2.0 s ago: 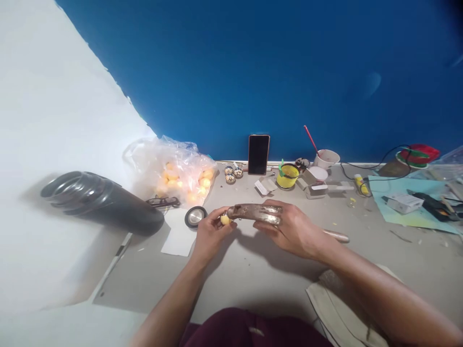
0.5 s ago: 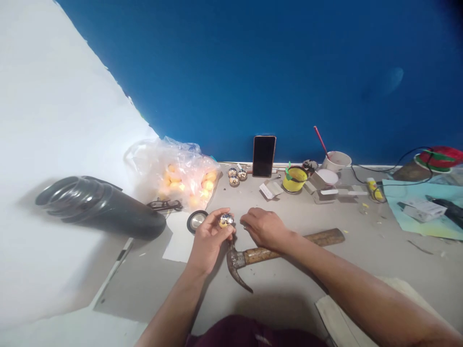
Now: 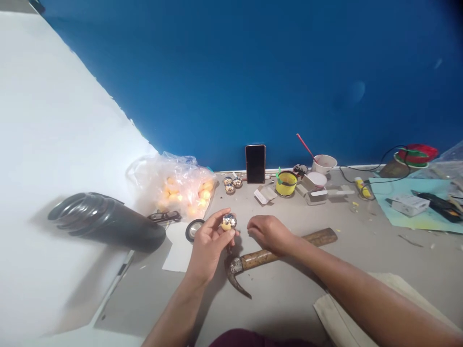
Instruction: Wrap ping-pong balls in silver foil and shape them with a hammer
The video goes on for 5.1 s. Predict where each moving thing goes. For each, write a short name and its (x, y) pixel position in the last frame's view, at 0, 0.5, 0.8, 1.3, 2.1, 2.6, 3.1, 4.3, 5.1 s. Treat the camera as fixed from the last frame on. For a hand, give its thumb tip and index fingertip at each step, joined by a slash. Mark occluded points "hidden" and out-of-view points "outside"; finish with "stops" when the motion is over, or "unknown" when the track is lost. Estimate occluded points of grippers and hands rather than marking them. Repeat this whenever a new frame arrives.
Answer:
yellow ball partly covered in silver: (229, 223) (237, 220) (235, 221) (238, 220) (240, 224) (235, 222) (228, 220) (224, 222) (224, 223)
left hand: (236, 229)/(229, 212) (243, 223)/(237, 211) (243, 226)/(236, 212) (237, 222)/(240, 212) (239, 225)/(241, 217) (234, 224)/(233, 214) (228, 223)/(224, 211) (226, 227)/(219, 214) (227, 229)/(218, 216)
right hand: (252, 229)/(249, 233) (251, 215)/(257, 218) (255, 209)/(261, 216) (255, 208)/(259, 214) (319, 157)/(313, 161) (250, 195)/(249, 196) (240, 212)/(241, 213) (229, 220)/(235, 222) (232, 224)/(234, 224)

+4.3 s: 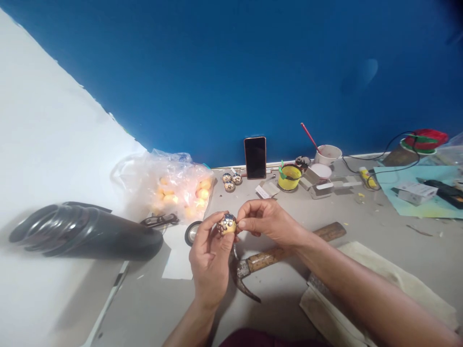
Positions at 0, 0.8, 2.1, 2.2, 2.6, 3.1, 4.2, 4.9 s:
claw hammer with wooden handle: (279, 254) (279, 254) (266, 216) (264, 211) (259, 221) (262, 211) (282, 226) (286, 225)
yellow ball partly covered in silver: (227, 226) (228, 227) (198, 237) (206, 236) (215, 234) (209, 235) (222, 217) (231, 224)
left hand: (230, 232)/(221, 217) (232, 234)/(220, 218) (207, 239)/(203, 228) (214, 239)/(211, 227) (224, 243)/(222, 234) (221, 239)/(214, 227) (229, 222)/(220, 205) (240, 231)/(229, 217)

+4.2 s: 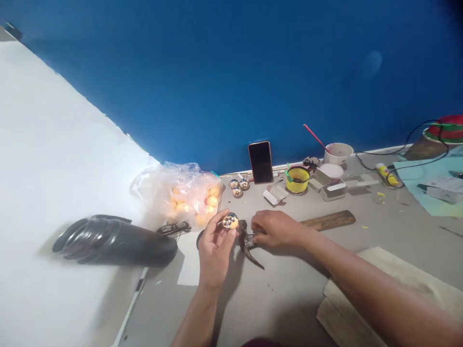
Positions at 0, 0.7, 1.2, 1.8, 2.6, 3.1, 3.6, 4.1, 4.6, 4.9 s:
yellow ball partly covered in silver: (230, 223) (239, 230) (225, 225) (233, 226) (235, 225) (239, 228) stops
left hand: (236, 228)/(228, 211) (248, 237)/(237, 223) (219, 221)/(227, 226) (234, 225)/(232, 220) (234, 225)/(232, 218) (243, 228)/(236, 220) (242, 229)/(239, 218) (242, 230)/(237, 217) (241, 228)/(234, 217) (243, 231)/(238, 219)
right hand: (257, 237)/(258, 233) (255, 226)/(257, 229) (256, 214)/(257, 216) (268, 201)/(271, 203) (253, 219)/(253, 218) (244, 236)/(238, 221) (244, 233)/(239, 219) (243, 233)/(237, 218) (243, 225)/(237, 217) (244, 227)/(237, 221)

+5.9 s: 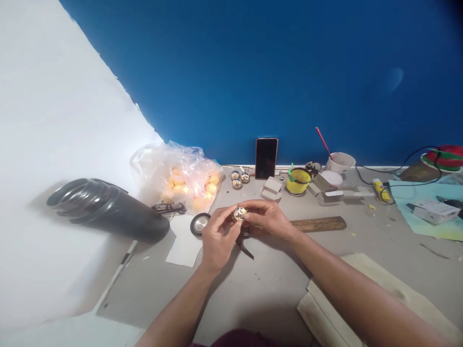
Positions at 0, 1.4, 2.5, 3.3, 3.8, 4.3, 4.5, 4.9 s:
left hand: (240, 220)/(238, 208) (244, 222)/(244, 212) (248, 221)/(246, 207) (253, 223)/(244, 212) (248, 218)/(244, 208) (243, 212)/(238, 202) stops
right hand: (244, 216)/(237, 210) (245, 209)/(243, 214) (249, 205)/(247, 210) (249, 208)/(246, 211) (246, 203)/(243, 209) (245, 217)/(240, 202) (244, 214)/(241, 208) (245, 212)/(245, 214)

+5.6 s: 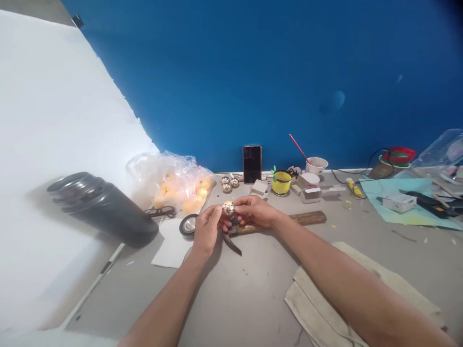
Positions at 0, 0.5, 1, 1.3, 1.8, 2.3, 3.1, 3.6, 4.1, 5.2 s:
left hand: (225, 205)/(227, 212) (231, 210)/(225, 203) (228, 212)/(226, 201) (234, 216)/(231, 203) (233, 219)/(230, 206) (233, 219)/(234, 207) (232, 218)/(234, 207) (232, 217)/(233, 207) (233, 218)/(233, 207) (235, 217)/(229, 205)

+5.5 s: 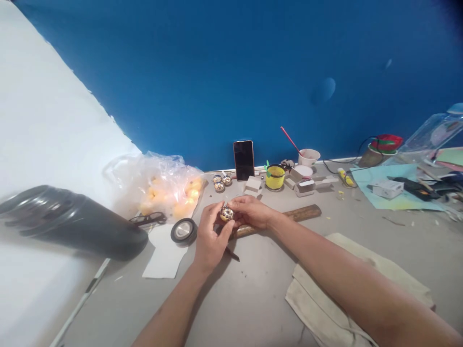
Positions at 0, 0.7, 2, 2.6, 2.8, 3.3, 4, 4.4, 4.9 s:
left hand: (229, 219)/(225, 204) (228, 218)/(229, 209) (229, 220)/(231, 213) (229, 217)/(227, 208) (232, 219)/(228, 206) (229, 218)/(229, 211) (230, 219)/(228, 210) (229, 218)/(224, 212) (227, 217)/(223, 211)
right hand: (227, 204)/(227, 212) (226, 206)/(226, 214) (227, 208)/(229, 214) (228, 201)/(224, 214) (228, 206)/(227, 216) (222, 206)/(227, 217) (225, 205)/(226, 217) (219, 211)/(225, 215) (217, 218)/(221, 215)

